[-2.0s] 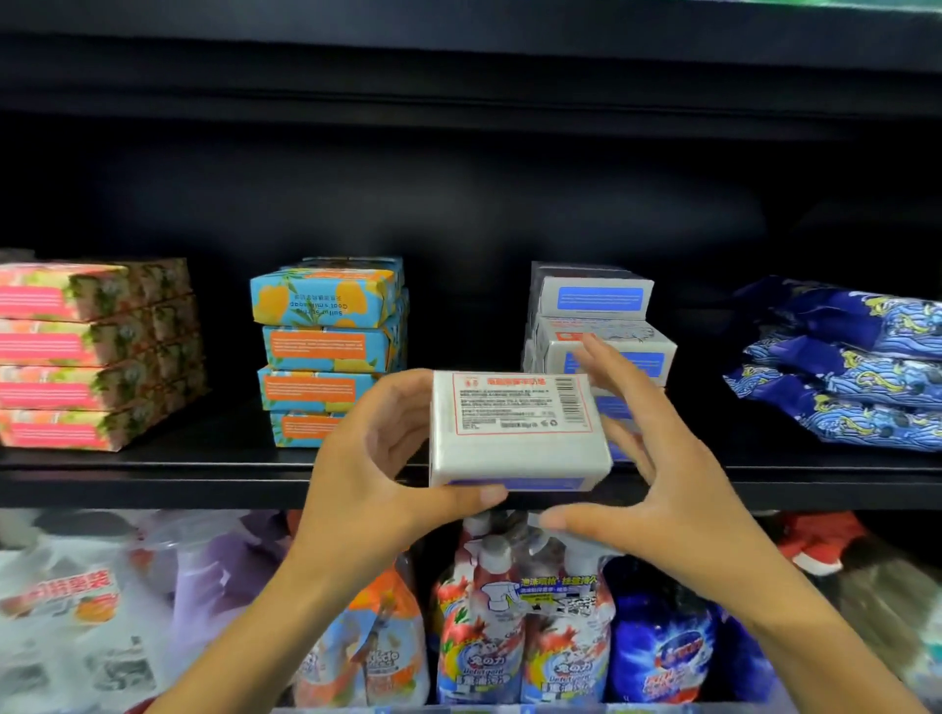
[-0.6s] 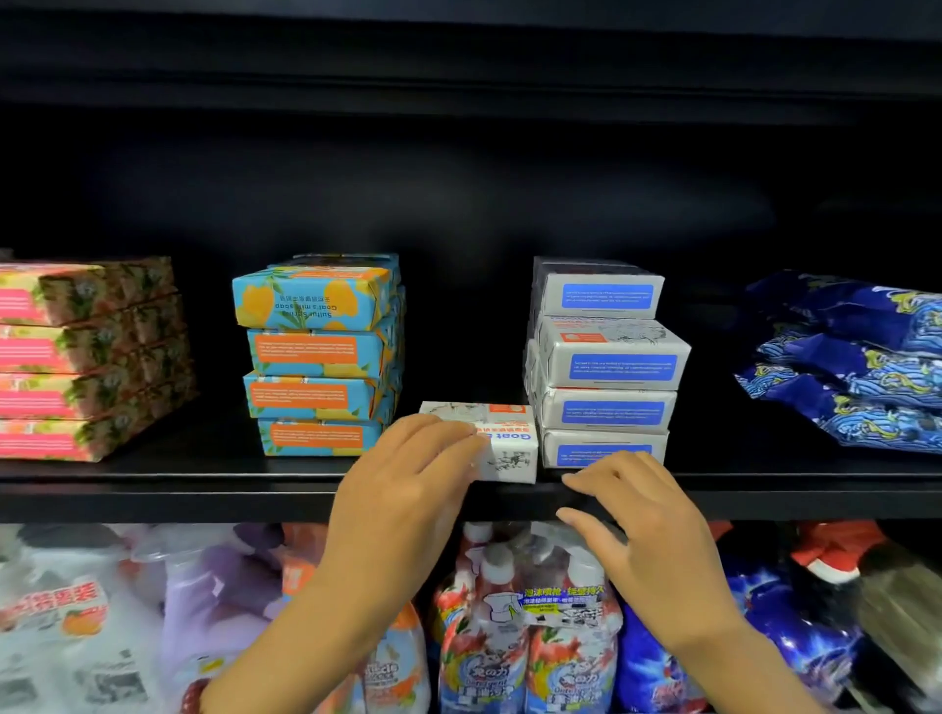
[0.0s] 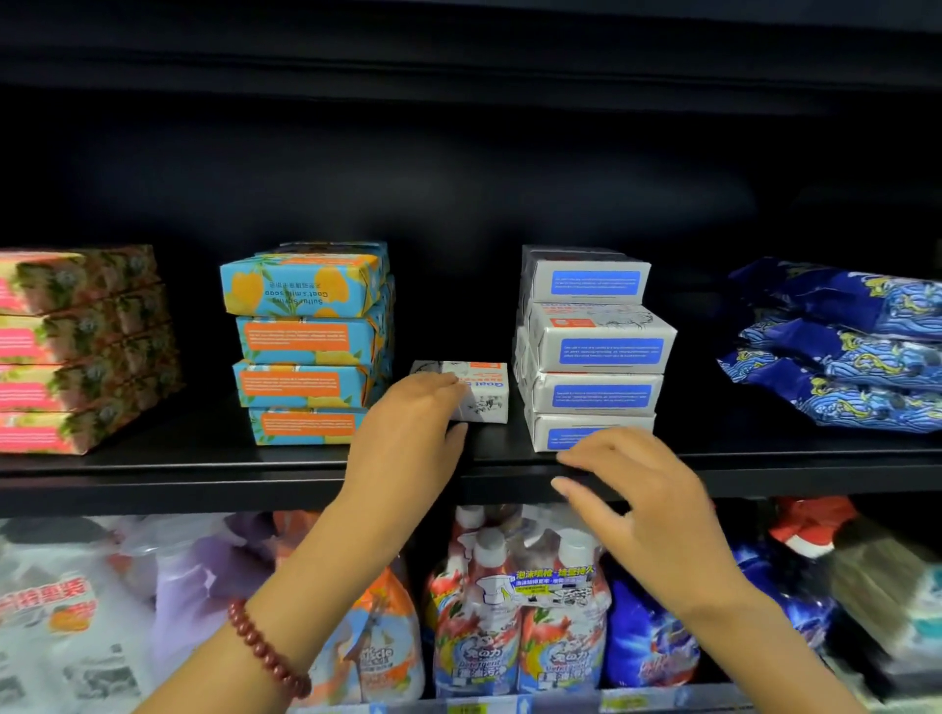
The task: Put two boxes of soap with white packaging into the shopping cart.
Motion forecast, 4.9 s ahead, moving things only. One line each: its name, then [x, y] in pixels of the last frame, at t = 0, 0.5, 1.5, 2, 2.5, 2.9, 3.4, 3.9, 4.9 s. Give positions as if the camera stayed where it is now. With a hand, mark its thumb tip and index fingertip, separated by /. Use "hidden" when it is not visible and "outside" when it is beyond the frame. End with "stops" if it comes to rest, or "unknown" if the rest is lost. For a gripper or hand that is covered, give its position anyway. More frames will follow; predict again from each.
white Goat Soap box: [468, 390] [495, 393] stops
white Goat Soap box: [601, 339] [595, 357] [527, 400] [520, 415] [482, 388] [470, 383] [480, 367] [465, 357] [464, 354]
left hand: [452, 445]/[460, 408] [486, 442]/[475, 450] [519, 459]/[484, 342] [519, 460]/[494, 350] [489, 435]/[452, 353] [477, 405]/[434, 354] [477, 390]/[436, 357] [419, 400]/[440, 353] [566, 400]/[542, 438]
right hand: [559, 476]/[564, 457] [608, 390]/[609, 333] [565, 406]/[558, 365] [515, 437]/[518, 355] [526, 424]/[534, 369] [537, 492]/[525, 455] [540, 491]/[524, 466] [544, 493]/[525, 466] [597, 417]/[601, 375]

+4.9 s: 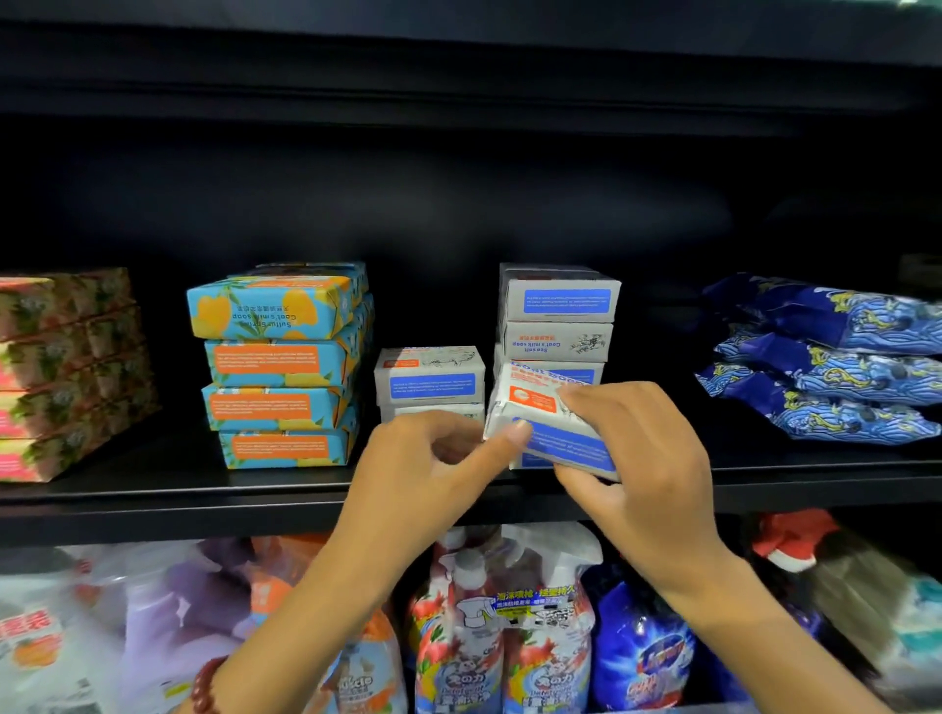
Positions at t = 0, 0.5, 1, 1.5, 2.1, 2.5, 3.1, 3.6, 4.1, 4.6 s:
white Goat Soap box: [553, 423] [502, 417] [540, 413] [699, 406] [678, 427] [692, 428] stops
white Goat Soap box: [533, 461] [533, 461] [533, 461] [533, 461] [533, 461] [533, 461] [576, 437] [546, 436] [556, 412] [555, 437]
left hand: [530, 421]/[512, 458] [517, 390]/[508, 378] [525, 455]/[514, 411] [499, 472]/[482, 463] [495, 476]/[470, 461] [487, 473]/[467, 470] [537, 470]/[518, 427] [536, 416]/[536, 376] [535, 444]/[530, 422] [534, 417]/[524, 363]
right hand: [568, 435]/[571, 393] [525, 439]/[548, 366] [525, 455]/[557, 390] [721, 374]/[712, 406] [725, 380]/[709, 398] [539, 502]/[552, 413] [591, 439]/[570, 411] [550, 461]/[543, 408] [555, 420]/[554, 394] [557, 492]/[581, 413]

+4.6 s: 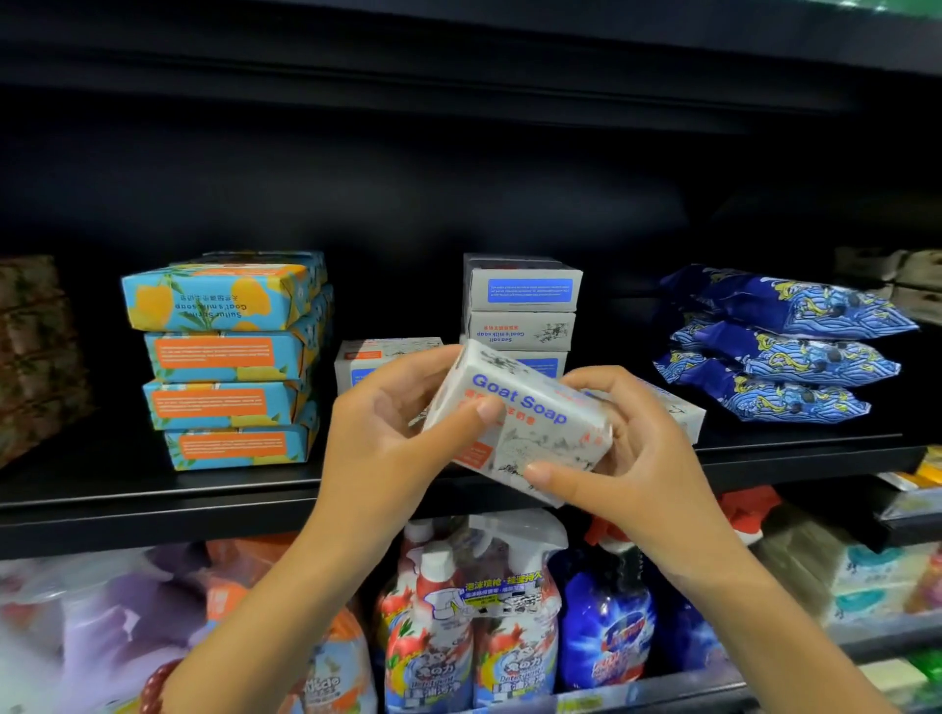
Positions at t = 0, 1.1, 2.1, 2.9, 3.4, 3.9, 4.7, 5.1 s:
white Goat Soap box: [670, 412] [670, 412] [637, 411] outside hidden hidden hidden hidden
white Goat Soap box: [518, 423] [537, 425] [504, 419] [626, 701] hidden hidden hidden hidden
left hand: [498, 404]/[488, 351] [539, 384]/[536, 405] [515, 387]/[527, 393] [622, 637]/[656, 668] unknown
right hand: [522, 479]/[545, 400] [559, 437]/[535, 430] [613, 397]/[672, 413] outside unknown

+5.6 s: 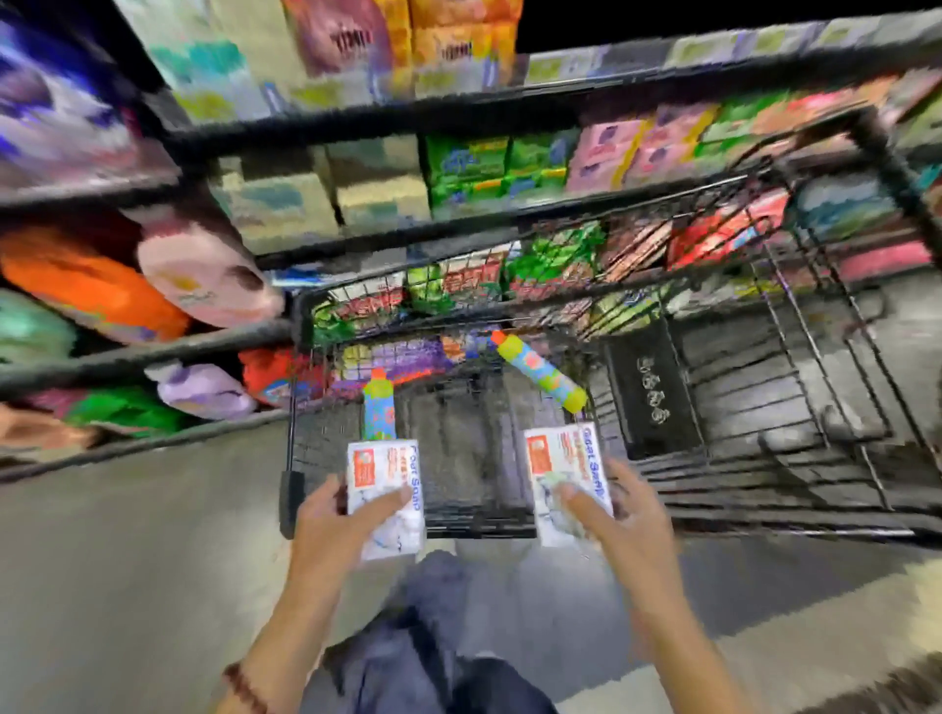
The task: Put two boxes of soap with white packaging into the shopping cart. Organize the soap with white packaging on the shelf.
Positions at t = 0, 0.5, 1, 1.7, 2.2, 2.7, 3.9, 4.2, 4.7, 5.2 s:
white Goat Soap box: [568, 483] [486, 405] [473, 412] [480, 414] [480, 414] [480, 414] hidden hidden hidden hidden
white Goat Soap box: [386, 498] [430, 415] [434, 429] [431, 426] [431, 426] [431, 426] hidden hidden hidden hidden
left hand: [415, 489]/[395, 475] [449, 412]/[433, 414] [439, 431]/[427, 430] [378, 440]/[381, 399] outside outside outside unknown
right hand: [561, 494]/[576, 466] [480, 407]/[498, 408] [471, 415]/[478, 413] [508, 439]/[500, 411] [457, 704]/[445, 659] outside outside unknown

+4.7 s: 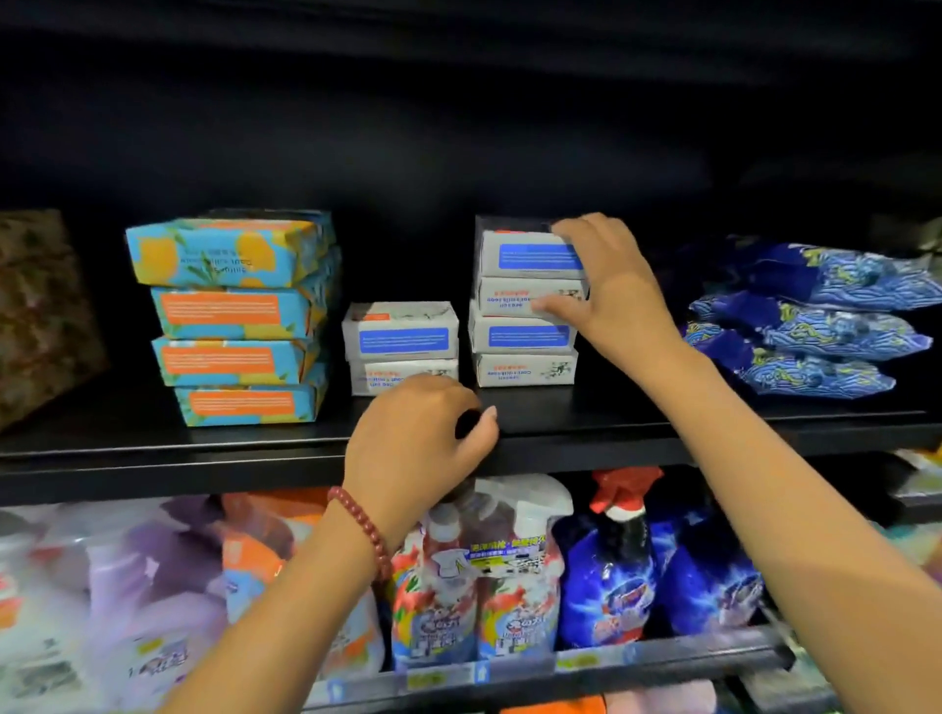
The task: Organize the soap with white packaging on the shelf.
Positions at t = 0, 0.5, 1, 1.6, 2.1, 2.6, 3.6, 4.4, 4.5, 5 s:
white Goat Soap box: [533, 253] [547, 286] [544, 298] [508, 312] [492, 334] [482, 296] [389, 289] stops
white Goat Soap box: [527, 296] [527, 296] [527, 296] [527, 296] [527, 296] [525, 293] [522, 289] [467, 357] [464, 356] [492, 366]
left hand: [498, 404]/[474, 424] [485, 262]/[509, 312] [533, 340]/[495, 272] [496, 375]/[454, 286] [495, 383]/[481, 312] [451, 388]/[402, 307] [416, 431]/[417, 435] [450, 366]/[464, 357] [455, 377]/[448, 339] [477, 416]/[468, 338]
right hand: [530, 298]/[548, 231] [575, 292]/[579, 268] [548, 335]/[557, 250] [523, 398]/[555, 223] [519, 358]/[535, 308] [481, 355]/[502, 251] [516, 324]/[541, 252] [493, 396]/[506, 324] [496, 401]/[527, 276] [532, 380]/[521, 339]

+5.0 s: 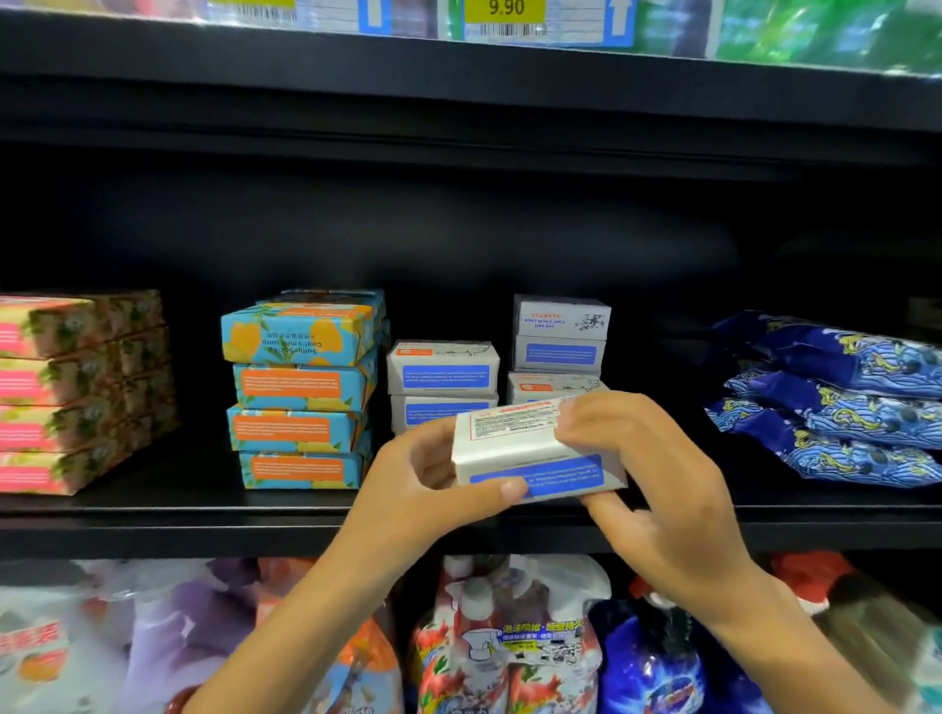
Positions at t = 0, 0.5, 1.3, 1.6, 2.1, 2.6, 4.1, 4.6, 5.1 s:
white Goat Soap box: [536, 449] [524, 449] [521, 455] [501, 340] [441, 328] [449, 329] stops
white Goat Soap box: [553, 387] [553, 387] [553, 387] [553, 387] [553, 387] [555, 401] [555, 467] [533, 466] [469, 478]
left hand: [522, 499]/[512, 418] [516, 489]/[488, 395] [516, 516]/[487, 402] [477, 507]/[466, 496] [476, 509]/[469, 507] [476, 507]/[470, 504] [549, 544]/[523, 444] [529, 543]/[495, 408] [478, 524]/[449, 445]
right hand: [572, 461]/[563, 424] [533, 474]/[533, 392] [521, 502]/[534, 390] [485, 373]/[527, 303] [449, 324]/[453, 296] [565, 451]/[575, 387] [603, 456]/[592, 444] [532, 497]/[550, 420] [530, 506]/[541, 449]

